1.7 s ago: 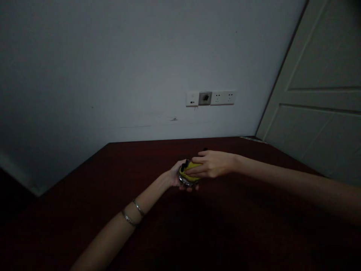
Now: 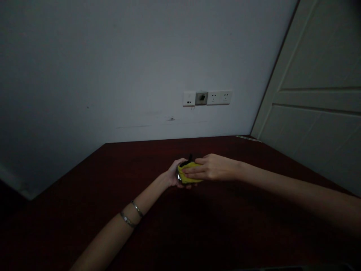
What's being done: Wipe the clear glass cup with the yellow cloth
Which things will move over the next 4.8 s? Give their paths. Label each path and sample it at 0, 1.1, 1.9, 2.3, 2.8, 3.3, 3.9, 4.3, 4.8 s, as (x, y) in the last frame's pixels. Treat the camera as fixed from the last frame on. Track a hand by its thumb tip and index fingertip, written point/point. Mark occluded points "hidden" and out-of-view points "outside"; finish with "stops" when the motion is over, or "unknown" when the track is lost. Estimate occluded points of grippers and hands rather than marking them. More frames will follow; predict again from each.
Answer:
clear glass cup: (184, 173) (178, 162) (192, 183) (188, 177) (184, 168) (183, 162) (190, 161) (190, 168) (193, 171)
yellow cloth: (190, 172) (194, 163) (194, 178) (192, 172) (188, 170) (206, 148) (201, 163) stops
left hand: (188, 160)/(198, 173) (177, 151)/(188, 157) (195, 168)/(204, 187) (190, 163)/(199, 178) (183, 157)/(191, 165) (176, 153)/(187, 155) (191, 165)/(186, 153) (193, 182)/(190, 159) (201, 183)/(192, 162)
right hand: (200, 175)/(187, 178) (200, 164)/(188, 162) (201, 181)/(192, 187) (198, 175)/(190, 177) (194, 174)/(192, 176) (208, 151)/(204, 144) (201, 170)/(200, 151) (206, 172)/(197, 155) (206, 158)/(202, 154)

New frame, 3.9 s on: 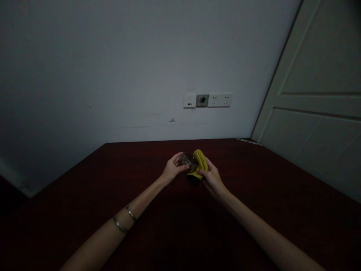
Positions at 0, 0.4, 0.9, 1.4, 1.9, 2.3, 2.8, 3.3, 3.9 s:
clear glass cup: (188, 163) (188, 169) (191, 172) (191, 172) (189, 172) (188, 172) (189, 172) (184, 168) (185, 168)
yellow cloth: (199, 164) (199, 165) (201, 165) (196, 162) (189, 161) (186, 162) (197, 166) (197, 171) (204, 179)
left hand: (189, 166)/(184, 154) (191, 183)/(189, 160) (198, 185)/(190, 164) (197, 184)/(189, 163) (196, 182)/(187, 163) (195, 181)/(186, 165) (196, 182)/(186, 164) (193, 175)/(182, 161) (193, 177)/(183, 161)
right hand: (199, 171)/(199, 153) (203, 174)/(195, 156) (204, 160)/(201, 155) (197, 163)/(191, 155) (190, 164)/(183, 159) (189, 165)/(182, 163) (198, 166)/(191, 163) (201, 173)/(192, 164) (199, 169)/(192, 167)

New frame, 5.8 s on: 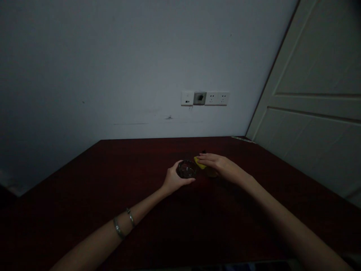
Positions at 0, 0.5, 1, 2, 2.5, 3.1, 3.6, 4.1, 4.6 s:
clear glass cup: (186, 169) (186, 169) (184, 166) (185, 169) (184, 168) (179, 163) (182, 164) (188, 172) (184, 171)
yellow cloth: (203, 165) (187, 161) (189, 161) (187, 162) (196, 169) (196, 173) (199, 169) (197, 168) (194, 170)
left hand: (194, 180)/(185, 162) (193, 178)/(184, 159) (191, 174)/(182, 160) (192, 178)/(186, 161) (191, 177)/(183, 161) (188, 170)/(178, 158) (190, 171)/(179, 158) (194, 182)/(185, 164) (192, 178)/(183, 163)
right hand: (207, 168)/(196, 162) (193, 165)/(182, 158) (193, 162)/(183, 155) (193, 167)/(183, 160) (197, 166)/(188, 161) (196, 167)/(188, 162) (201, 163)/(195, 155) (198, 166)/(190, 158) (195, 167)/(185, 162)

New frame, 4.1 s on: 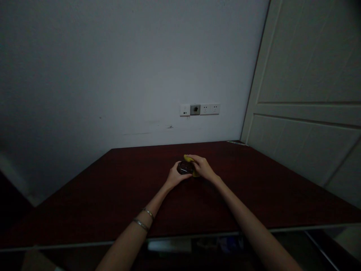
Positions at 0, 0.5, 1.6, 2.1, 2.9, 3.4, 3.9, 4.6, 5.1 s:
yellow cloth: (192, 163) (190, 166) (196, 164) (179, 165) (191, 159) (189, 163) (195, 172) (197, 161) (196, 160)
right hand: (193, 162)/(186, 156) (191, 163)/(183, 159) (193, 157)/(188, 154) (183, 167)/(173, 164) (196, 160)/(184, 156) (192, 161)/(181, 158) (193, 164)/(185, 163) (195, 157)/(187, 155) (196, 156)/(187, 156)

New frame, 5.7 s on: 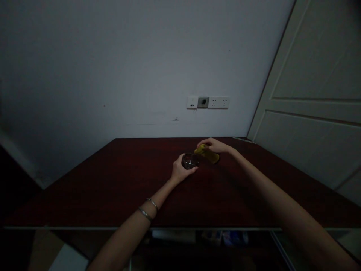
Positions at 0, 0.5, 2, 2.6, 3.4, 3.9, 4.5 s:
clear glass cup: (190, 162) (188, 160) (187, 159) (181, 149) (185, 152) (184, 155) (187, 158)
yellow cloth: (206, 154) (210, 164) (200, 150) (191, 150) (192, 150) (187, 151) (190, 151)
left hand: (196, 168)/(187, 155) (195, 166)/(186, 154) (194, 164)/(184, 153) (185, 150)/(181, 147) (191, 160)/(183, 146) (190, 163)/(184, 148) (192, 165)/(188, 150)
right hand: (206, 149)/(198, 149) (203, 157)/(197, 157) (201, 142)/(196, 139) (194, 144)/(190, 142) (194, 144)/(190, 142) (185, 154)/(183, 152) (186, 152)/(185, 146)

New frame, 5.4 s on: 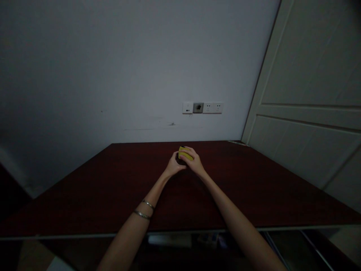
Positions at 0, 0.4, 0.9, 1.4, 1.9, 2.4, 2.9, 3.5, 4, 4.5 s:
right hand: (182, 156)/(181, 152) (186, 151)/(185, 147) (187, 151)/(185, 148) (186, 151)/(185, 148) (186, 153)/(184, 151) (185, 154)/(184, 152) (188, 152)/(186, 149) stops

